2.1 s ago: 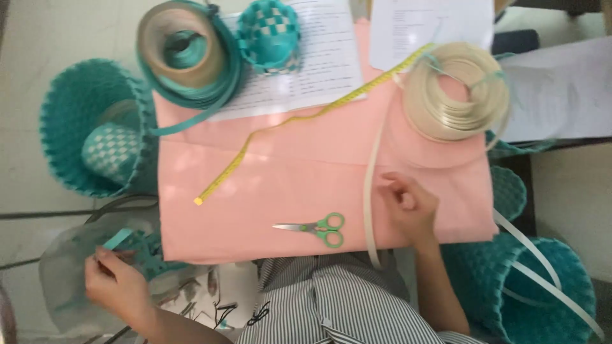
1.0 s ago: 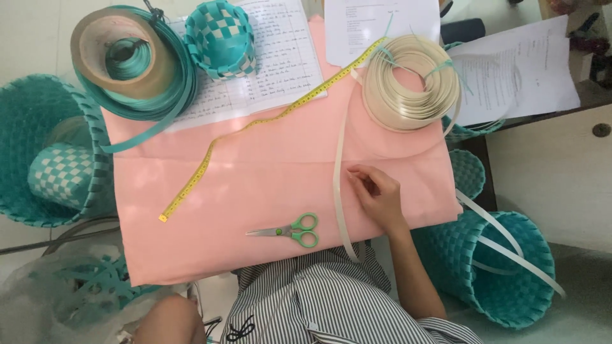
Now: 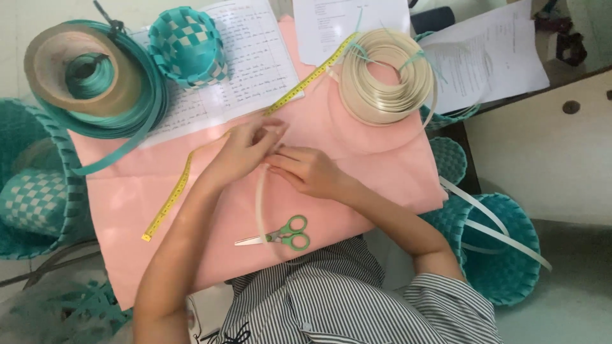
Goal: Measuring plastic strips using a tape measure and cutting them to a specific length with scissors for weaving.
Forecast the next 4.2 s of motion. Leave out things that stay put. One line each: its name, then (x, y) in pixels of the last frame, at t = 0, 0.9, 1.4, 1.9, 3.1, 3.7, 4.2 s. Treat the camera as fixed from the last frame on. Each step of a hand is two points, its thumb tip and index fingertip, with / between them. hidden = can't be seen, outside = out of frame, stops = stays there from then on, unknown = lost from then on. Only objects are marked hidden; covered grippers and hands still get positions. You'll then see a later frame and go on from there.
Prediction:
yellow tape measure: (270, 111) (270, 111) (270, 111) (270, 111) (270, 111) (281, 136) (267, 135)
cream plastic strip: (264, 172) (307, 197) (314, 204) (306, 181) (232, 158) (214, 181) (210, 75)
left hand: (277, 131)/(282, 123) (312, 178)/(332, 154) (316, 177)/(325, 172) (289, 142)/(224, 100) (85, 338)/(80, 330) (92, 274)/(81, 262) (213, 179)/(208, 165)
right hand: (275, 171)/(266, 163) (339, 190)/(337, 175) (328, 212)/(332, 202) (353, 248)/(352, 259) outside/(382, 9) (171, 214)/(169, 208) (244, 147)/(246, 136)

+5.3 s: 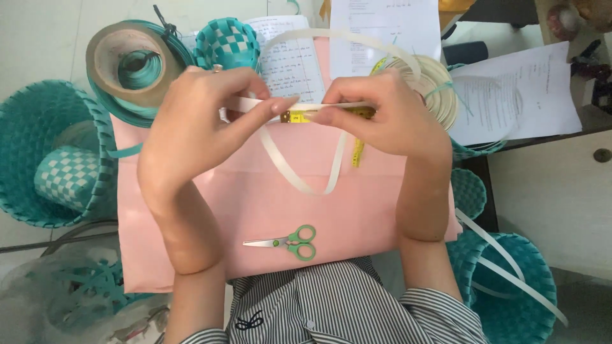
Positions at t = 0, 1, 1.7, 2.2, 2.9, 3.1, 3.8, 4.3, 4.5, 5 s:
yellow tape measure: (352, 114) (407, 104) hidden hidden hidden hidden (315, 70) (281, 61) (267, 75) (269, 77)
cream plastic strip: (306, 106) (294, 167) (302, 166) (305, 164) (305, 161) (305, 161) (330, 146) (368, 123) (353, 53) (342, 149)
left hand: (286, 104)/(258, 108) (285, 77)/(267, 86) (228, 71)/(207, 74) (210, 40)/(202, 55) (218, 40)/(197, 36) (215, 40)/(192, 33) (79, 24)/(59, 13) (23, 36)/(21, 16) outside (2, 47)/outside
right hand: (322, 118)/(328, 115) (325, 107)/(334, 107) (343, 113)/(342, 93) (351, 100)/(345, 85) (340, 95)/(336, 77) (337, 96)/(334, 77) (351, 90)/(339, 79) (346, 77)/(336, 60) (352, 96)/(335, 85) (344, 111)/(337, 90)

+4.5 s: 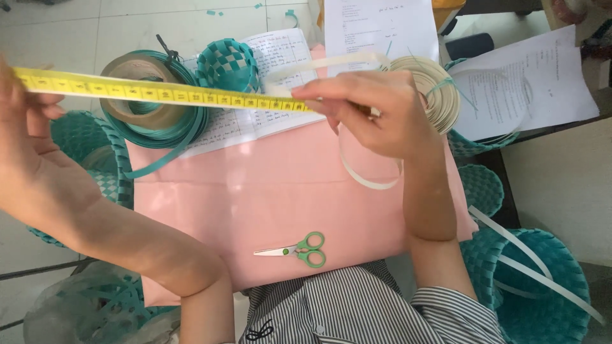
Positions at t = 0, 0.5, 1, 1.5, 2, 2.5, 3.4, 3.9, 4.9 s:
yellow tape measure: (210, 97) (210, 99) (216, 98) (204, 97) (173, 128) (173, 146) (176, 140) (177, 131) (281, 157)
cream plastic strip: (320, 64) (320, 155) (330, 145) (314, 161) (293, 182) (274, 202) (253, 227) (253, 226) (296, 148)
left hand: (6, 96)/outside (11, 93)/(4, 63) (25, 73)/(20, 59) (10, 75)/(6, 51) outside outside outside (3, 75)/outside (257, 157)/(257, 157)
right hand: (324, 104)/(302, 96) (317, 119)/(303, 100) (323, 117)/(311, 98) (308, 108)/(288, 102) (273, 141)/(251, 142) (261, 145)/(235, 162) (256, 139)/(236, 156) (269, 152)/(251, 139) (299, 173)/(277, 133)

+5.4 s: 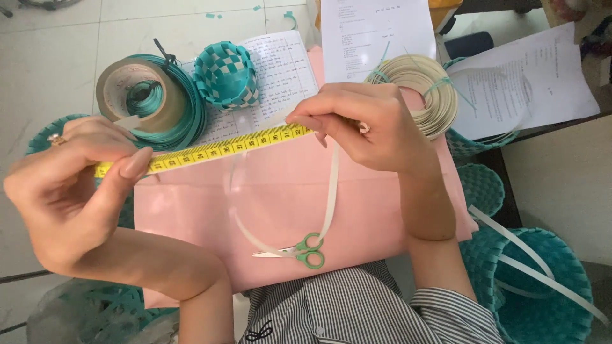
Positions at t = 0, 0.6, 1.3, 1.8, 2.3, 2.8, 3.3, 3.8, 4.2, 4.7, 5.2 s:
yellow tape measure: (225, 148) (219, 141) (246, 145) (267, 175) (231, 184) (232, 159) (255, 149) (261, 159) (241, 157) (245, 151) (266, 163)
cream plastic strip: (234, 158) (234, 132) (236, 157) (269, 129) (245, 167) (241, 148) (250, 141) (261, 147) (250, 146) (245, 141) (259, 145)
left hand: (148, 168)/(135, 168) (138, 149)/(133, 150) (184, 133)/(202, 134) (255, 186)/(259, 188) (127, 237)/(142, 226) (138, 193)/(151, 188) (227, 139)/(238, 105) (224, 178)/(238, 170) (173, 189)/(182, 170) (207, 180)/(223, 130) (247, 167)/(254, 170)
right hand: (311, 125)/(298, 119) (307, 132)/(296, 121) (316, 141)/(310, 126) (290, 173)/(278, 164) (327, 140)/(321, 126) (323, 132)/(327, 127) (294, 131)/(290, 127) (307, 152)/(292, 140) (309, 139)/(304, 132) (291, 137)/(289, 133) (281, 160)/(273, 153)

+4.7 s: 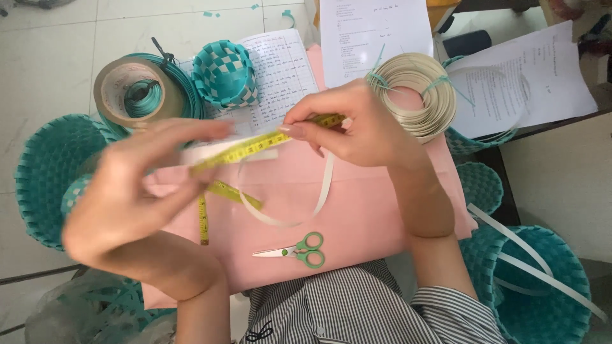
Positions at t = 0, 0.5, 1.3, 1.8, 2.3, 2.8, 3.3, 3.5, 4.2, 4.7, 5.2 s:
yellow tape measure: (244, 150) (265, 163) (248, 159) (260, 151) (269, 147) (269, 146) (273, 145) (273, 144) (283, 145) (283, 144) (278, 140)
cream plastic strip: (244, 140) (258, 144) (258, 136) (260, 134) (264, 138) (272, 154) (274, 153) (273, 152) (278, 138) (278, 137) (277, 132)
left hand: (205, 180)/(222, 129) (246, 166)/(254, 169) (197, 190)/(198, 178) (206, 173)/(216, 159) (219, 169)/(227, 166) (214, 163)/(221, 175) (213, 166)/(228, 171) (222, 159)/(238, 157) (235, 168)/(242, 167) (232, 168)/(242, 168) (229, 153)/(237, 154)
right hand: (291, 136)/(289, 132) (281, 159)/(272, 153) (312, 137)/(310, 135) (317, 135)/(315, 130) (322, 131)/(321, 123) (328, 129)/(327, 123) (329, 126)/(330, 121) (329, 126)/(331, 119) (331, 127)/(333, 120) (332, 126)/(333, 122) (330, 122)/(329, 115)

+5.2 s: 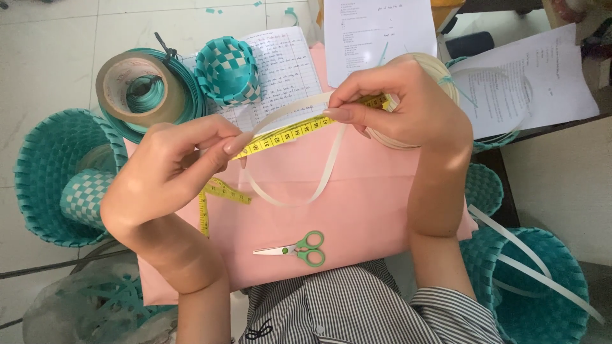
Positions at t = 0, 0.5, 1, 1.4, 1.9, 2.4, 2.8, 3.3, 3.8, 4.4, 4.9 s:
yellow tape measure: (282, 136) (281, 133) (280, 133) (283, 134) (285, 140) (287, 138) stops
cream plastic strip: (282, 128) (281, 141) (280, 141) (283, 142) (285, 147) (287, 145) stops
left hand: (233, 149)/(241, 150) (230, 141)/(231, 158) (229, 140)/(233, 155) (230, 145)/(231, 157) (227, 151)/(236, 158) (231, 143)/(235, 158) (240, 151)/(251, 151) (246, 156)/(252, 153) (242, 151)/(250, 152) (241, 147)/(253, 146) (244, 141)/(257, 142)

